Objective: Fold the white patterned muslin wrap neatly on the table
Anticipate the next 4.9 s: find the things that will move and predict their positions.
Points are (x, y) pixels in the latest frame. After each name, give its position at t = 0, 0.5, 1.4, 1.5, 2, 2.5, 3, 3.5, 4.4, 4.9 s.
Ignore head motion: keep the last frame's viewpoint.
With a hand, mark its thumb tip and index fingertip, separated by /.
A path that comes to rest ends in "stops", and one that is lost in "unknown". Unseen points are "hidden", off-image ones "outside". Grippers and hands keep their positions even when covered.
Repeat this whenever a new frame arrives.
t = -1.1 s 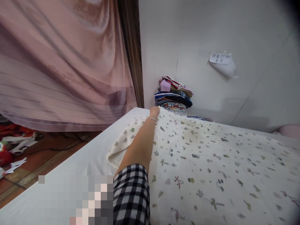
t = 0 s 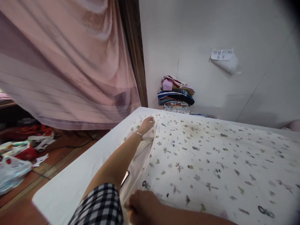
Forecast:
white patterned muslin wrap: (213, 156) (236, 179) (223, 166) (223, 170) (219, 163) (210, 163) (194, 147) (194, 146) (192, 147) (191, 150)
left hand: (155, 123)/(154, 119) (154, 149)/(154, 153) (153, 128)/(153, 128) unknown
right hand: (127, 218)/(129, 215) (168, 182)/(169, 183) (142, 212)/(146, 217) (138, 213)/(138, 218) (133, 217)/(133, 219) (153, 176)/(154, 182) (157, 116)/(158, 112) (160, 116)/(162, 115) (157, 111)/(159, 111) (157, 131)/(153, 131)

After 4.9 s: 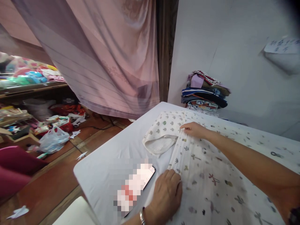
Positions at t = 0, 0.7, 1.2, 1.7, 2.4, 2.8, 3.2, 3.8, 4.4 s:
white patterned muslin wrap: (237, 164) (244, 176) (246, 179) (246, 180) (248, 182) (243, 177) (245, 179) (247, 180) (249, 182)
left hand: (178, 182)/(180, 186) (175, 181)/(177, 179) (172, 175)/(175, 178) (171, 176)/(174, 175) (168, 176)/(174, 174) (168, 177)/(173, 177) (168, 178)/(174, 177) (171, 177)/(175, 178) (173, 174)/(174, 177)
right hand: (185, 130)/(180, 129) (185, 134)/(183, 136) (185, 139)/(183, 140) (183, 140)/(182, 141) (180, 138)/(180, 139) (183, 145)/(177, 145) (180, 147)/(178, 148) (176, 145)/(175, 146) (180, 153)/(173, 151)

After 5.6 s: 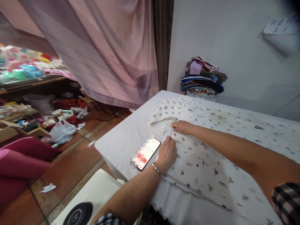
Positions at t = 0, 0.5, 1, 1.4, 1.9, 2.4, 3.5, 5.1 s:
white patterned muslin wrap: (231, 144) (231, 144) (232, 144) (237, 144) (258, 159) (274, 167) (277, 171) (287, 175)
left hand: (174, 145)/(175, 146) (171, 145)/(174, 146) (168, 146)/(173, 144) (168, 145)/(172, 144) (167, 142)/(169, 144) (172, 141)/(171, 140) (234, 197)/(237, 196) (228, 191)/(228, 188)
right hand: (175, 129)/(175, 130) (176, 130)/(174, 131) (174, 135)/(173, 137) (173, 141)/(169, 140) (203, 192)/(195, 175) outside/(281, 223) outside outside

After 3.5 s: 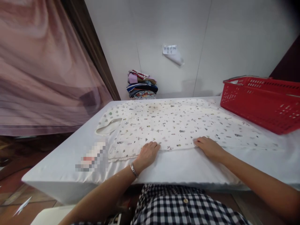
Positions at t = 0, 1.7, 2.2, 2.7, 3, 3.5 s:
white patterned muslin wrap: (171, 125) (174, 125) (170, 120) (168, 121) stops
left hand: (155, 149)/(159, 149) (149, 147)/(150, 146) (163, 146)/(165, 135) (161, 145)/(165, 138) stops
right hand: (202, 146)/(194, 144) (243, 144)/(237, 143) (178, 103)/(177, 105) (174, 106)/(173, 107) (171, 103)/(171, 104) (167, 103)/(169, 102)

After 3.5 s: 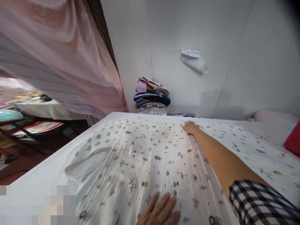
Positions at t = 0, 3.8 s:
left hand: outside/(178, 217) outside
right hand: (183, 125)/(185, 123) outside

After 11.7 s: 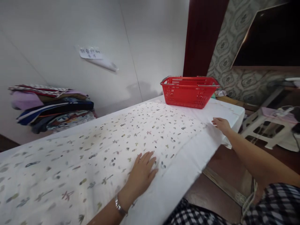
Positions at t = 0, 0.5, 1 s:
white patterned muslin wrap: (112, 141) (110, 149) (111, 150)
left hand: (155, 169)/(157, 160) (147, 190)/(149, 185) (148, 188)/(150, 184)
right hand: (215, 120)/(212, 121) (204, 124)/(205, 126) (206, 125)/(207, 126)

